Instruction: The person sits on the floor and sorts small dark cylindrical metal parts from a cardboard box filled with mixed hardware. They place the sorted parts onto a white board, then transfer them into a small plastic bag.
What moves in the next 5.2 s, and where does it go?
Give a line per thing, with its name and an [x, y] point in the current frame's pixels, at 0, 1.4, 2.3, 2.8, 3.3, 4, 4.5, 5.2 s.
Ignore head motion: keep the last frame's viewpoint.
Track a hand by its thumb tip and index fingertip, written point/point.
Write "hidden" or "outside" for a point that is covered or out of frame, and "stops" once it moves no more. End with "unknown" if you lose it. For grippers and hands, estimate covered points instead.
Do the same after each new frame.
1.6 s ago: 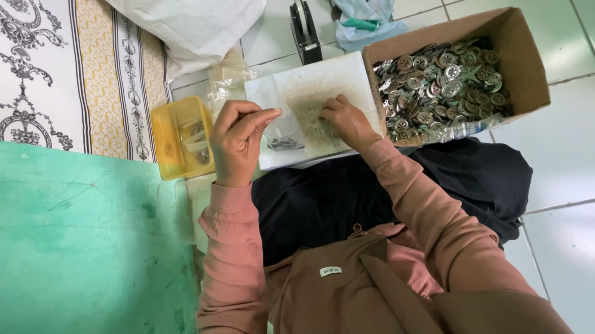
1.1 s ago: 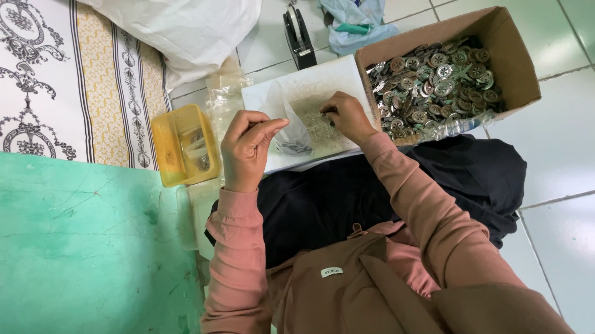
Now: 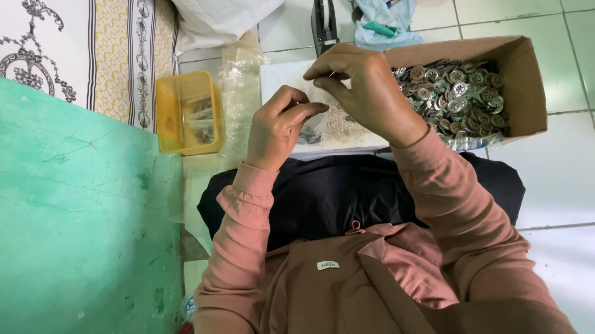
pinch of small dark metal parts: [351, 119] [351, 119] [353, 120] [353, 123] [359, 118] [339, 120] [343, 126] [319, 91]
left hand: [308, 103]/[325, 104] [308, 109]/[321, 110] [314, 109]/[328, 109] [314, 111]/[327, 112] [312, 113]/[326, 115] [309, 115]/[325, 115] [308, 115]/[324, 117] [309, 119]/[322, 119]
right hand: [315, 78]/[309, 74] [353, 109]/[350, 106] [356, 119]/[352, 117] [354, 127]/[350, 122] [358, 120]/[353, 116] [345, 118]/[338, 116] [347, 125]/[341, 123] [322, 89]/[318, 83]

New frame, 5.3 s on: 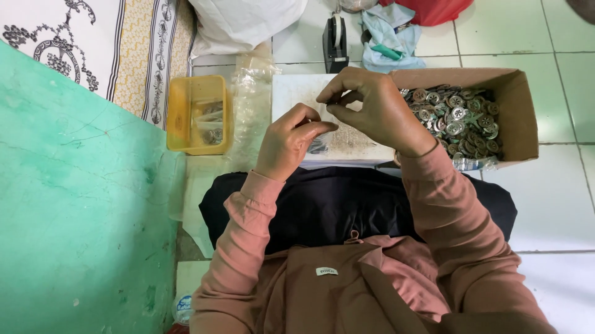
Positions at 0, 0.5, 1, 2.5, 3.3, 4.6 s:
small clear plastic bag of dark parts: [318, 137] [308, 141] [311, 136] [336, 114] [334, 114] [334, 125]
left hand: [321, 118]/[337, 126] [313, 124]/[323, 127] [278, 147]/[314, 139] [341, 162]/[337, 143] [343, 145]/[343, 126] [324, 111]/[327, 96]
right hand: [330, 107]/[323, 97] [314, 149]/[315, 118] [320, 98]/[322, 97] [354, 60]/[342, 60] [335, 100]/[338, 75] [343, 114]/[343, 110]

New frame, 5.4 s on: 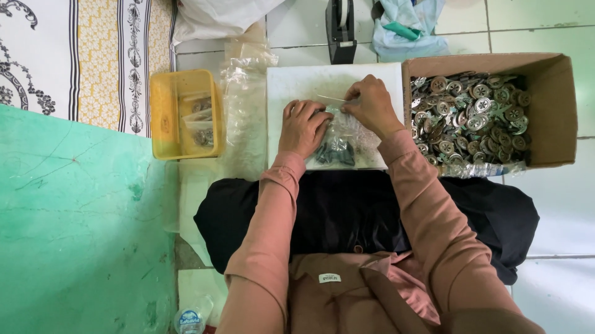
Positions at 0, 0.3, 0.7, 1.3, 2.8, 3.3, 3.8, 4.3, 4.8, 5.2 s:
small clear plastic bag of dark parts: [336, 137] [334, 135] [334, 138] [336, 139] [340, 144] [344, 146] [341, 140] [338, 140] [340, 142] [342, 142]
strip of clear tape: hidden hidden hidden hidden hidden hidden [349, 42] [350, 44] [350, 46] [357, 66]
left hand: [329, 119]/[330, 118] [321, 114]/[319, 97] [325, 118]/[326, 115] [323, 117]/[324, 110] [324, 132]/[333, 129] [334, 154]/[337, 141] [333, 149]/[335, 136] [331, 149]/[333, 134] [332, 151]/[334, 135] [333, 149]/[338, 132]
right hand: [344, 108]/[348, 100] [347, 110]/[345, 104] [344, 120]/[343, 116] [349, 117]/[348, 111] [355, 131]/[346, 131] [358, 122]/[353, 115] [357, 40]/[361, 36] [352, 32]/[353, 33] [351, 61]/[369, 45] [356, 64]/[356, 57]

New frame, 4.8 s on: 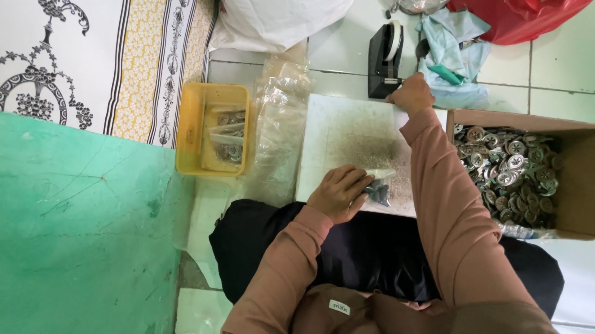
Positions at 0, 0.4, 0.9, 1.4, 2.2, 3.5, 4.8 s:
small clear plastic bag of dark parts: [377, 188] [379, 188] [379, 192] [375, 192] [379, 192] [383, 194] [376, 175]
strip of clear tape: [391, 83] [408, 114] [386, 183] [379, 181] hidden hidden hidden
left hand: [368, 196]/[371, 179] [369, 194]/[376, 176] [369, 197]/[373, 184] [368, 198]/[371, 188] [369, 197]/[373, 184] [375, 190]/[371, 173] [375, 176]/[360, 145]
right hand: [390, 98]/[410, 84] [407, 112]/[407, 104] [382, 186]/[379, 183] [379, 182]/[380, 179] [373, 170]/[381, 164] [404, 193]/[411, 176] [385, 170]/[397, 155]

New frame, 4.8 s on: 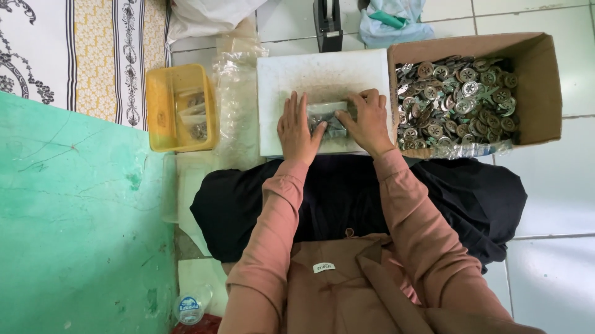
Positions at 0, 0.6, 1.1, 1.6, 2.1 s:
small clear plastic bag of dark parts: [327, 121] [321, 119] [300, 127] [175, 116] hidden
left hand: [325, 121]/[304, 93] [317, 121]/[297, 100] [294, 132]/[275, 107] [172, 123]/[144, 105] [199, 133]/[198, 122]
right hand: [336, 115]/[345, 100] [324, 133]/[334, 101] [302, 131]/[309, 106] [187, 124]/[180, 90] [225, 123]/[218, 105]

